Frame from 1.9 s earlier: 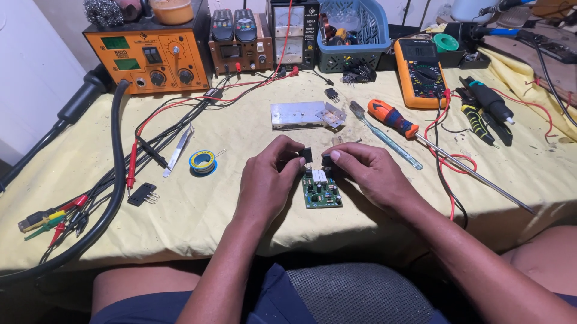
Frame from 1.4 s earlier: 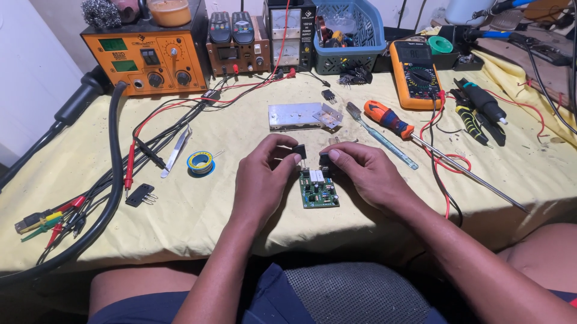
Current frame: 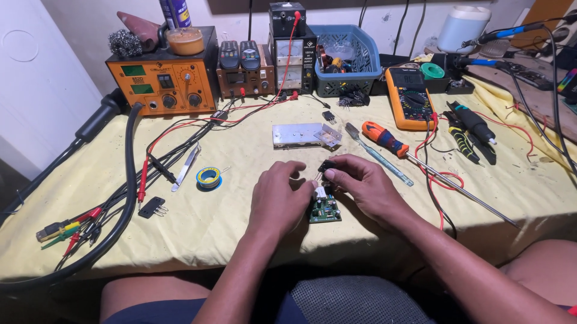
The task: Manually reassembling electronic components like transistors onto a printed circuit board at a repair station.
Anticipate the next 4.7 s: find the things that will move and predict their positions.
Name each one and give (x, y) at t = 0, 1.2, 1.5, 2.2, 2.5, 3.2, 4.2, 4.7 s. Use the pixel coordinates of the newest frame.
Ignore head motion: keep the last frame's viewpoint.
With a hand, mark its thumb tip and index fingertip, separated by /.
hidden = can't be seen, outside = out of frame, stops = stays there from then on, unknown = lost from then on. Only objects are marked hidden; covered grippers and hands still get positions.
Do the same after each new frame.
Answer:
black power transistor: (297, 184) (298, 167) stops
left hand: (312, 185)/(303, 167) (291, 167)/(292, 162) (289, 172)/(289, 160) stops
right hand: (329, 172)/(327, 159) (329, 178)/(324, 161) (331, 178)/(325, 161) (341, 185)/(324, 163) stops

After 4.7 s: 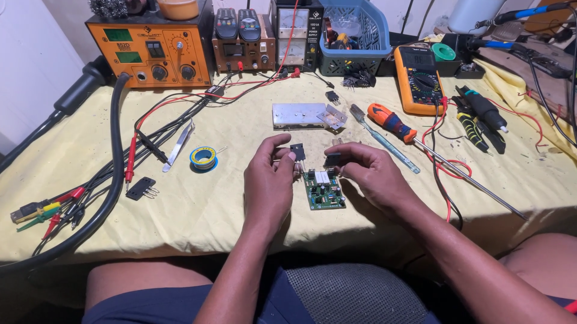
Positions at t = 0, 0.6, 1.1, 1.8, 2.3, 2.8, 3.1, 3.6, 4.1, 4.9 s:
green circuit board: (324, 190) (324, 190) (324, 190) (324, 190) (324, 190) (324, 190) (324, 190) (325, 191) (325, 183) (327, 172)
left hand: (286, 156)/(288, 139) (286, 157)/(289, 141) (286, 157)/(289, 140) (279, 157)/(291, 138) (291, 159)/(293, 137) (294, 154)/(295, 141) (293, 152)/(292, 141) (319, 176)/(304, 156) (327, 180)/(319, 160) (323, 175)/(305, 140)
right hand: (342, 170)/(326, 146) (334, 165)/(324, 152) (337, 158)/(330, 145) (343, 156)/(335, 148) (344, 155)/(335, 146) (345, 156)/(338, 142) (344, 161)/(336, 144) (357, 152)/(351, 141) (331, 176)/(329, 159) (334, 176)/(337, 152)

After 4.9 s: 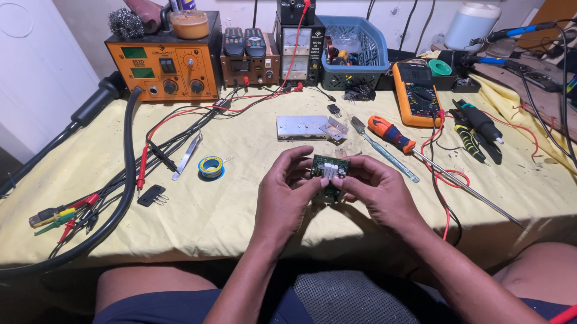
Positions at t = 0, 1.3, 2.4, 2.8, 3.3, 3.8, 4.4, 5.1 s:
green circuit board: (328, 178) (333, 163) (333, 163) (328, 160) (331, 169) (329, 174) (331, 164) (331, 164)
left hand: (325, 181)/(308, 148) (325, 189)/(324, 157) (326, 186)/(321, 160) (332, 171)/(316, 149) (325, 169)/(321, 158) (309, 164)/(316, 159) (308, 157)/(318, 162) (308, 158)/(317, 162)
right hand: (335, 182)/(338, 160) (352, 180)/(345, 163) (352, 179)/(349, 158) (347, 159)/(344, 148) (343, 154)/(341, 145) (343, 163)/(340, 162) (346, 174)/(344, 172) (347, 174)/(344, 171)

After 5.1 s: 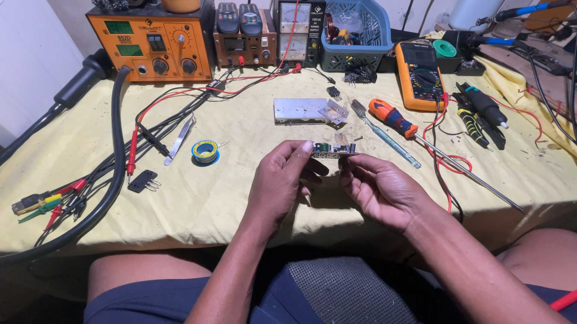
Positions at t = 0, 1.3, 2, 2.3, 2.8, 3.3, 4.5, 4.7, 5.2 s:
green circuit board: (332, 150) (333, 152) (332, 157) (327, 168) (323, 173) (326, 174) (331, 148) stops
left hand: (309, 143)/(317, 148) (308, 145)/(318, 148) (308, 149)/(317, 146) (305, 152)/(312, 144) (312, 156)/(316, 151) (314, 161)/(317, 149) (319, 159)/(325, 153) stops
right hand: (348, 161)/(344, 157) (345, 160)/(341, 154) (343, 157)/(337, 150) (342, 161)/(335, 152) (332, 166)/(332, 147) (339, 171)/(339, 149) (353, 160)/(352, 145) stops

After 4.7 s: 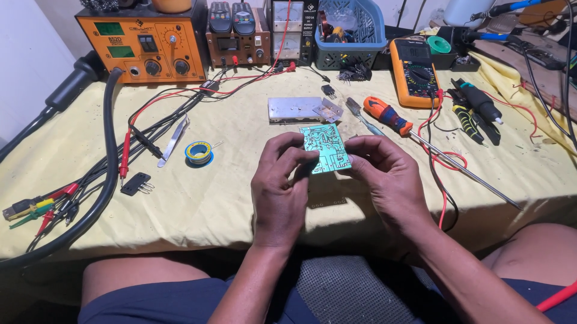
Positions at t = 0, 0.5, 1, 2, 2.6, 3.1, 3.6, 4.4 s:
left hand: (312, 161)/(318, 155) (314, 162)/(320, 157) (315, 163)/(319, 158) (316, 164)/(320, 160) (316, 164)/(320, 160) (311, 162)/(315, 152) (312, 164)/(314, 160) (308, 161)/(308, 148)
right hand: (343, 159)/(347, 144) (345, 157)/(348, 144) (345, 158)/(349, 144) (344, 158)/(348, 145) (346, 158)/(349, 146) (346, 159)/(350, 146) (344, 158)/(349, 146) (345, 144)/(349, 136)

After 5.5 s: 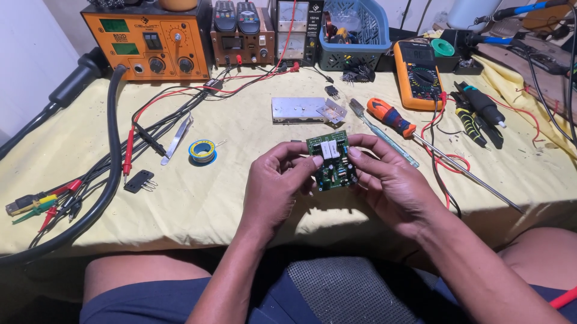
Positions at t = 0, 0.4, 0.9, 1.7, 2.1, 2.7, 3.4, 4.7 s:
green circuit board: (331, 161) (330, 161) (325, 153) (328, 166) (328, 169) (327, 172) (324, 173) (318, 177)
left hand: (320, 161)/(314, 151) (318, 159)/(316, 148) (305, 166)/(314, 152) (311, 155)/(312, 140) (314, 156)/(315, 143) (310, 159)/(309, 147) (308, 161)/(307, 147) (294, 162)/(296, 151)
right hand: (350, 152)/(346, 140) (351, 155)/(348, 145) (341, 156)/(338, 141) (347, 150)/(343, 151) (346, 152)/(342, 152) (343, 157)/(340, 155) (340, 161)/(335, 157) (330, 166)/(325, 153)

